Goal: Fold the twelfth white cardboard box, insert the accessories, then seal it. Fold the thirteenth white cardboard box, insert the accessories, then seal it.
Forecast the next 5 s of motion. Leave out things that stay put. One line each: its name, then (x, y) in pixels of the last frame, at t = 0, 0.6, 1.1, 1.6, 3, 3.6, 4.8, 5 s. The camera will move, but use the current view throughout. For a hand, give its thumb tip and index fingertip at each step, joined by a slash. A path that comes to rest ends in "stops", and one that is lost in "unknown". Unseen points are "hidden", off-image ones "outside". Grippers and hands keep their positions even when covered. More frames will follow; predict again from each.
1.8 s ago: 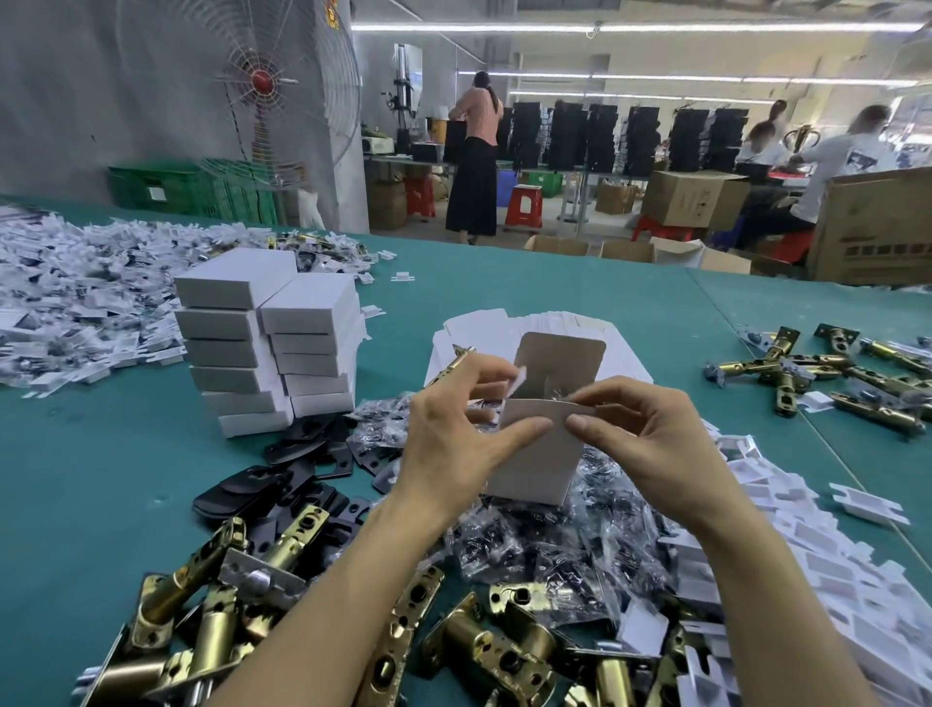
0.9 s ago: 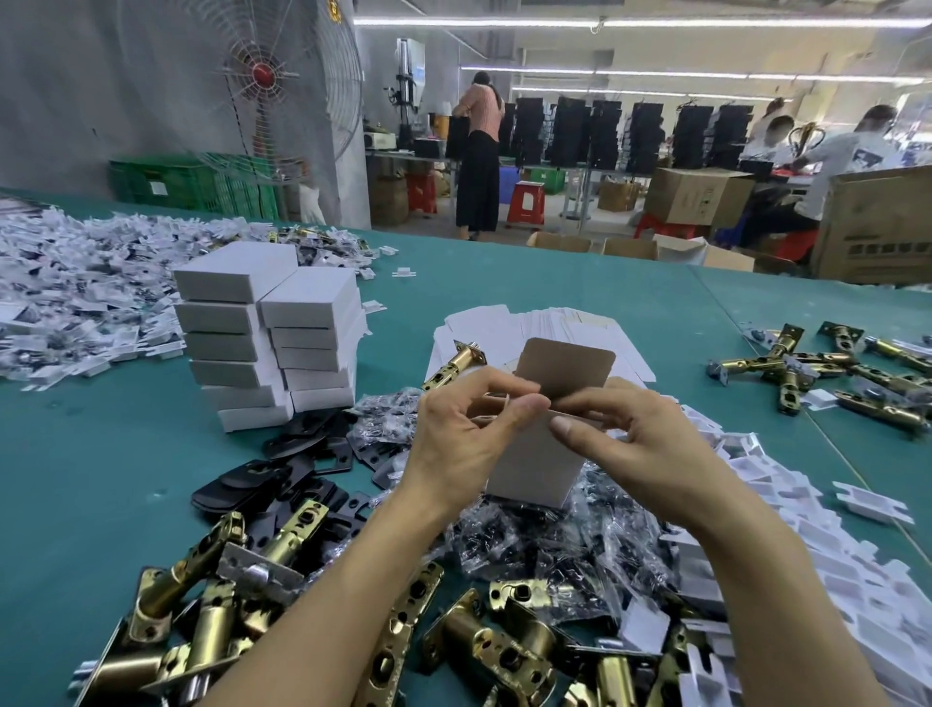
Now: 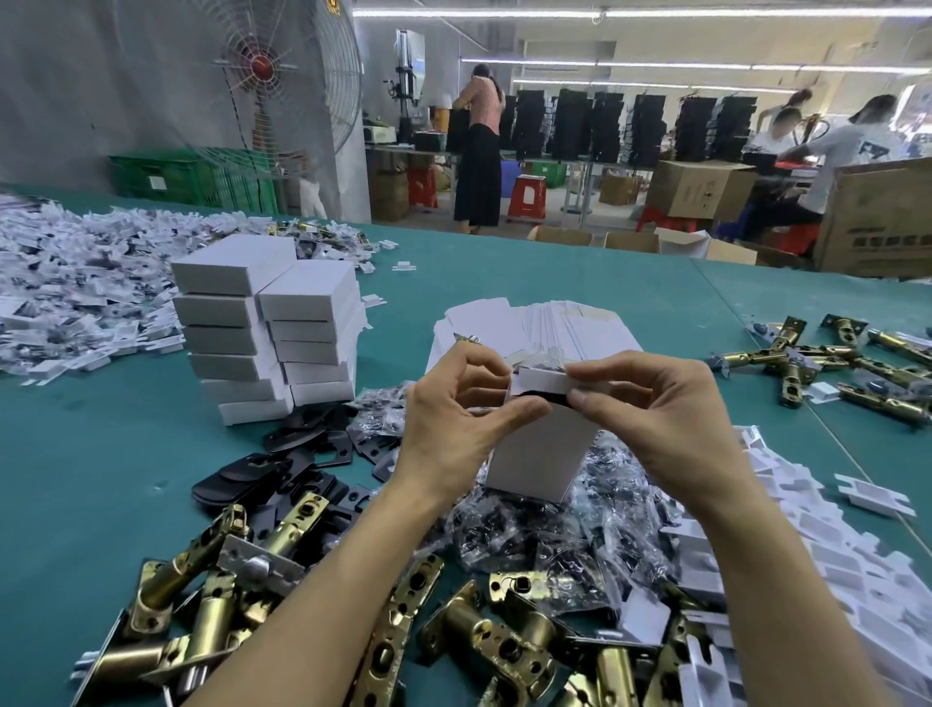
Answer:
white cardboard box: (540, 439) (535, 441) (530, 433) (530, 426) (304, 261) stops
white cardboard box: hidden hidden hidden hidden hidden (501, 357) (511, 328) (521, 330)
left hand: (549, 403)/(509, 372) (534, 393)/(530, 366) (520, 378)/(524, 359) (540, 390)/(523, 347) (307, 252)/(269, 255) (471, 349)/(476, 352) (490, 310)/(495, 335) (505, 304)/(506, 316)
right hand: (567, 397)/(566, 373) (566, 416)/(555, 382) (559, 414)/(564, 372) (559, 402)/(552, 372) (535, 380)/(524, 357) (535, 433)/(531, 418) (531, 439)/(527, 428) (530, 439)/(527, 429)

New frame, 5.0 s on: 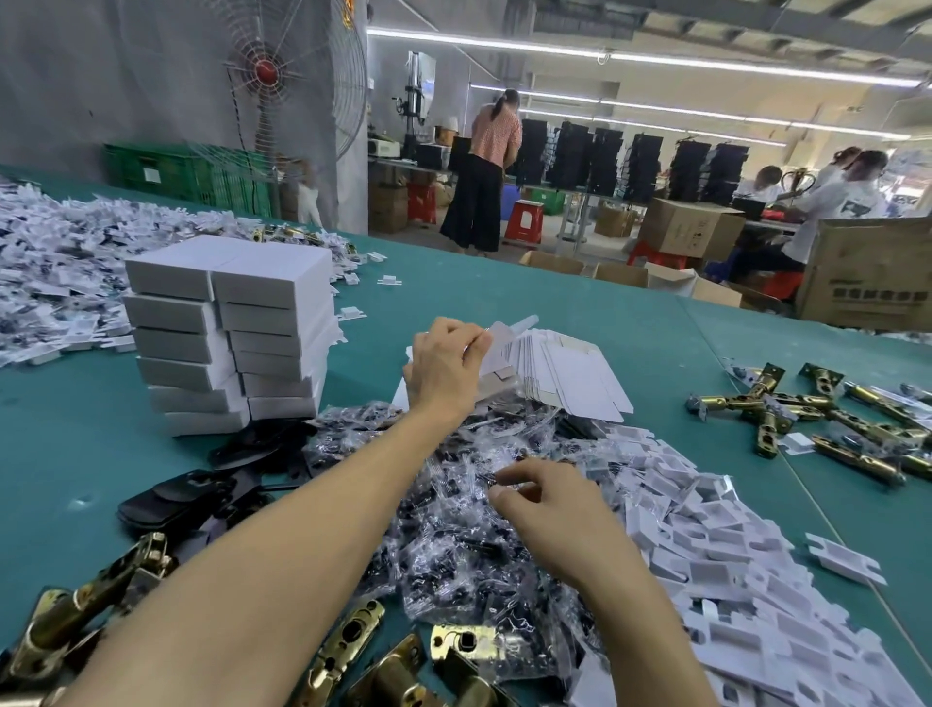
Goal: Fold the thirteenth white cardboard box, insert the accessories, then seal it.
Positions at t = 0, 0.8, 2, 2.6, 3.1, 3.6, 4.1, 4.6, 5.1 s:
white cardboard box: (495, 359) (556, 359) (467, 427) (524, 410) (528, 412) (524, 421) (464, 387) (470, 414) (463, 427)
left hand: (481, 329)/(481, 342) (481, 311)/(480, 335) (538, 436)/(496, 360) (569, 507)/(485, 306) (558, 508)/(499, 320) (543, 501)/(512, 330) (533, 436)/(481, 310) (531, 448)/(474, 377) (510, 468)/(454, 345)
right hand: (493, 476)/(491, 464) (531, 427)/(528, 428) (485, 422)/(471, 383) (537, 392)/(539, 413) (555, 399)/(535, 391) (532, 414)/(580, 373) (479, 403)/(473, 369) (519, 376)/(516, 348) (467, 417)/(480, 379)

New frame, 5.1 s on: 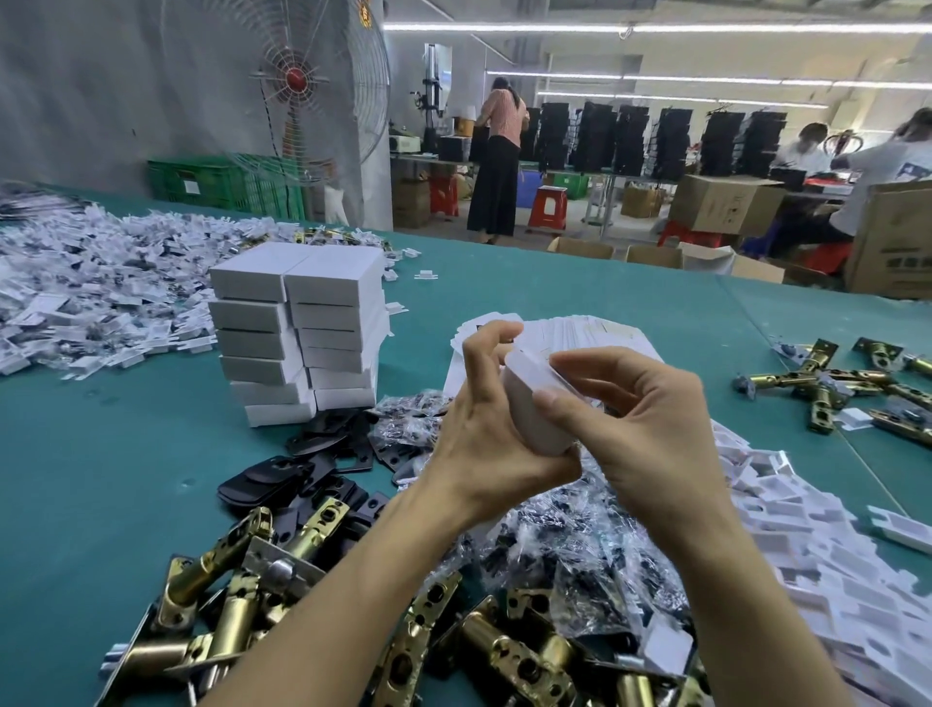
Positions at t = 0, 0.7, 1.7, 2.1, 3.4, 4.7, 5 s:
white cardboard box: (536, 405) (527, 404) (519, 400) (555, 445) (595, 435) (554, 365) (498, 338)
left hand: (574, 444)/(518, 332) (573, 438)/(535, 323) (584, 407)/(523, 325) (575, 379)/(546, 324) (602, 398)/(589, 419) (600, 438)/(531, 355) (523, 397)/(460, 298)
right hand: (535, 396)/(548, 361) (553, 394)/(538, 363) (548, 390)/(545, 366) (605, 361)/(585, 342) (643, 339)/(638, 360) (581, 421)/(582, 457) (482, 527)/(518, 541)

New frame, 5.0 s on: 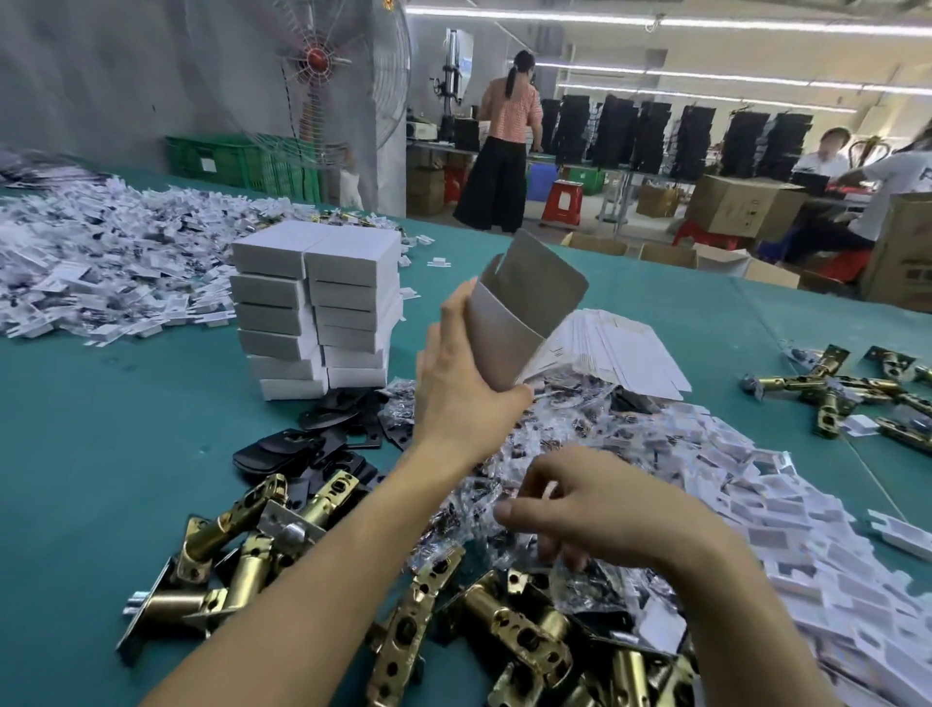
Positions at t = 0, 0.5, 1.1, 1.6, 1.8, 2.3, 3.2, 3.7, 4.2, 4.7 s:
white cardboard box: (513, 324) (511, 330) (561, 389) (564, 390) (573, 393) (565, 371) (513, 344) (529, 365) (534, 371) (556, 379)
brass door latch: (513, 630) (482, 602) (664, 380) (652, 376) (644, 369) (589, 366) hidden hidden hidden hidden
white plastic insert: hidden hidden hidden hidden hidden hidden (719, 452) (655, 367) (584, 355) hidden
left hand: (534, 383)/(477, 282) (558, 376)/(474, 313) (561, 439)/(539, 339) (588, 448)/(560, 348) (600, 453)/(570, 346) (594, 422)/(550, 343) (573, 379)/(484, 311) (587, 402)/(508, 333) (577, 403)/(512, 321) (571, 417)/(530, 324)
right hand: (489, 504)/(523, 520) (477, 632)/(478, 552) (624, 365)/(644, 350) (631, 373)/(636, 336) (628, 367)/(660, 318) (672, 333)/(647, 309) (703, 467)/(704, 442) (649, 339)/(628, 310) (602, 342)/(607, 327) (614, 368)/(614, 341)

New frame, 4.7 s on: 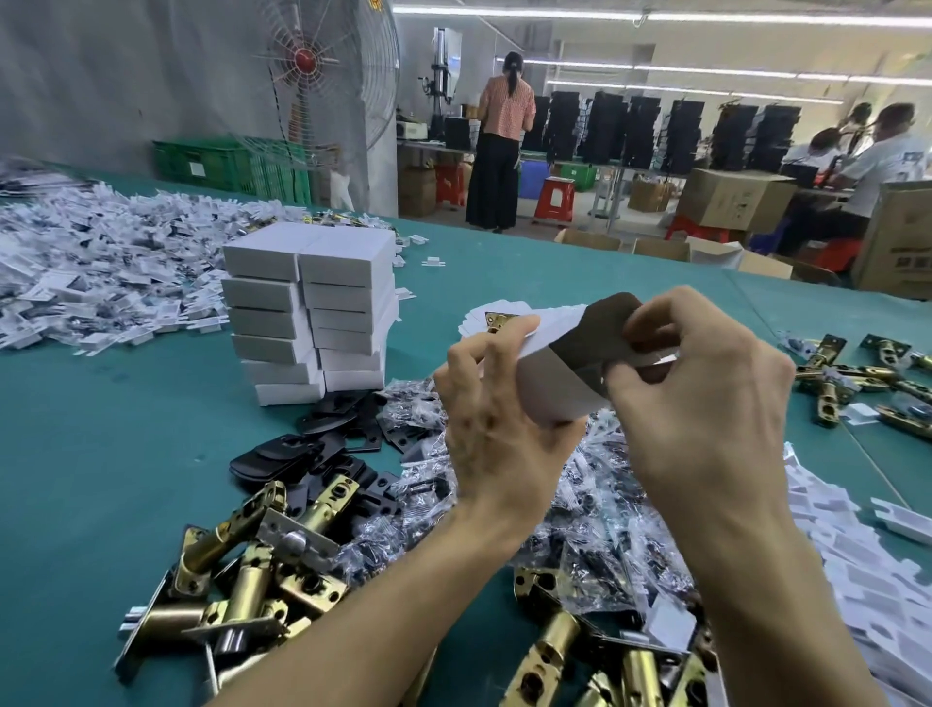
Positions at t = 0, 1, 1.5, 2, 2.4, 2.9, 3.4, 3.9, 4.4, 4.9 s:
white cardboard box: (558, 376) (453, 287) (404, 266) (395, 256) (484, 321) (520, 350) (531, 350) (527, 347) (499, 334) (525, 357)
black strike plate: hidden hidden hidden hidden (601, 334) (543, 317) (549, 325) hidden hidden hidden
small clear bag of screws: hidden hidden hidden hidden hidden hidden hidden hidden (569, 479) (629, 403)
left hand: (574, 414)/(530, 321) (492, 320)/(404, 239) (452, 291)/(353, 226) (456, 272)/(334, 210) (533, 337)/(438, 258) (554, 358)/(479, 298) (568, 363)/(506, 314) (572, 377)/(500, 302) (543, 365)/(469, 307) (567, 394)/(499, 317)
right hand: (617, 363)/(617, 335) (453, 415)/(445, 422) unknown

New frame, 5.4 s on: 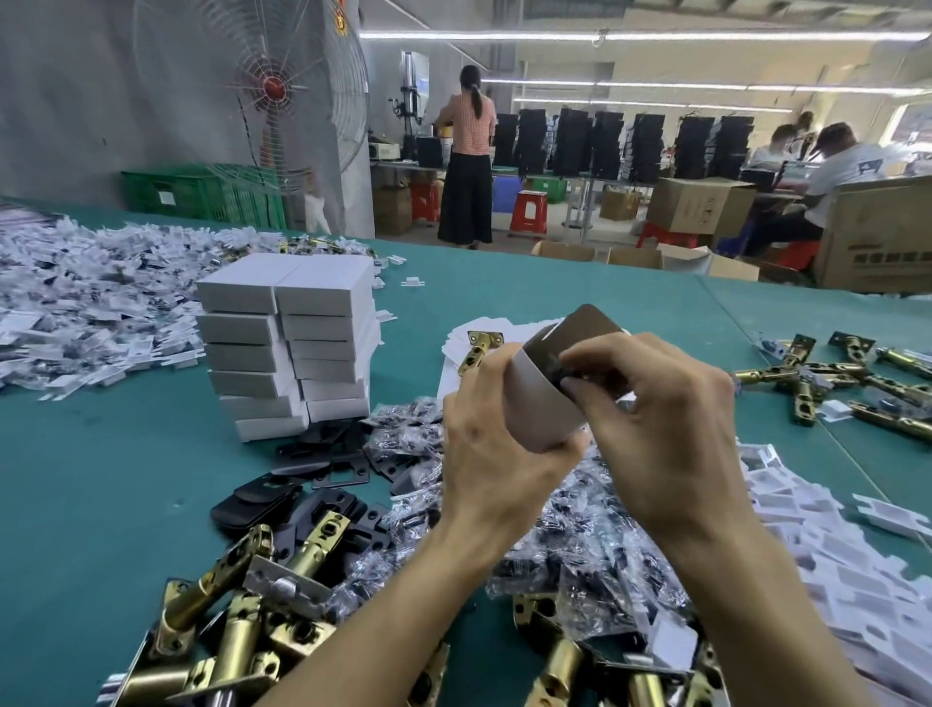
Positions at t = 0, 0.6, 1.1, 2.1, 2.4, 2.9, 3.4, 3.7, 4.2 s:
white cardboard box: (539, 396) (523, 387) (510, 402) (522, 414) (534, 419) (533, 429) (522, 422) (518, 423) (573, 386)
small clear bag of screws: (559, 376) (529, 372) hidden hidden hidden hidden hidden hidden hidden
left hand: (583, 432)/(531, 352) (576, 418)/(495, 321) (568, 393)/(491, 352) (579, 451)/(500, 376) (576, 466)/(527, 374) (578, 463)/(526, 351) (570, 455)/(523, 376) (567, 435)/(523, 369) (575, 388)/(541, 366)
right hand: (575, 383)/(564, 364) (589, 379)/(561, 351) (538, 422)/(541, 374) (532, 403)/(536, 383) (555, 391)/(550, 384) (537, 403)/(530, 392) (529, 424)/(530, 403) (518, 432)/(510, 397) (628, 353)/(617, 337)

